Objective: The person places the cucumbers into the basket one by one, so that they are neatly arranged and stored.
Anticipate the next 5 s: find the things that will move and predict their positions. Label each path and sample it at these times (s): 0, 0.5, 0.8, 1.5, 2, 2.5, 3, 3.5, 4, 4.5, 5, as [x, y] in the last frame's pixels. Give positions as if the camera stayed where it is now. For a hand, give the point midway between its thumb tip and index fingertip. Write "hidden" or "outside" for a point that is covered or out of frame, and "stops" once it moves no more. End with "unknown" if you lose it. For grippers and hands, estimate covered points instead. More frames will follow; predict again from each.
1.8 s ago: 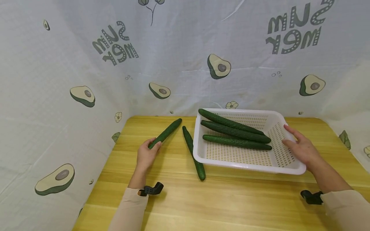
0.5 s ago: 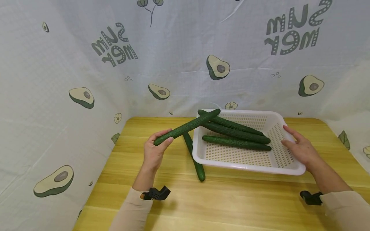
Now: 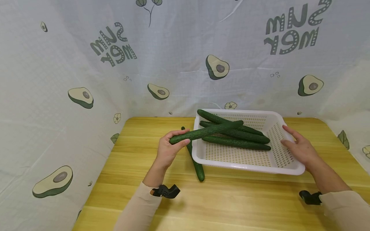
long green cucumber: [206, 132] [226, 138] [236, 141] [242, 145] [240, 146] [238, 146] [238, 150] stops
long green cucumber: [191, 153] [191, 153] [191, 153] [191, 153] [191, 153] [191, 153] [191, 153] [191, 153] [190, 153] [183, 157] [179, 157]
left hand: [195, 137] [216, 138] [230, 140] [241, 143] [235, 142] [228, 138] [222, 132] [202, 126] [194, 140] [189, 142] [188, 152]

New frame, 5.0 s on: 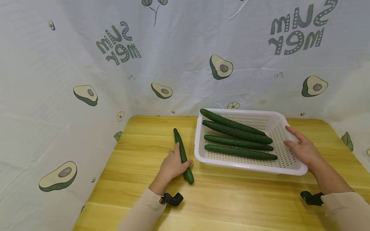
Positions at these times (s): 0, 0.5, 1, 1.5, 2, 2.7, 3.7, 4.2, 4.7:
long green cucumber: [183, 155] [177, 144] [176, 145] [172, 136] [173, 128] [190, 122] [246, 157] [245, 156] [243, 160]
left hand: [191, 151] [181, 145] [180, 146] [174, 140] [172, 133] [184, 131] [246, 156] [246, 155] [240, 148]

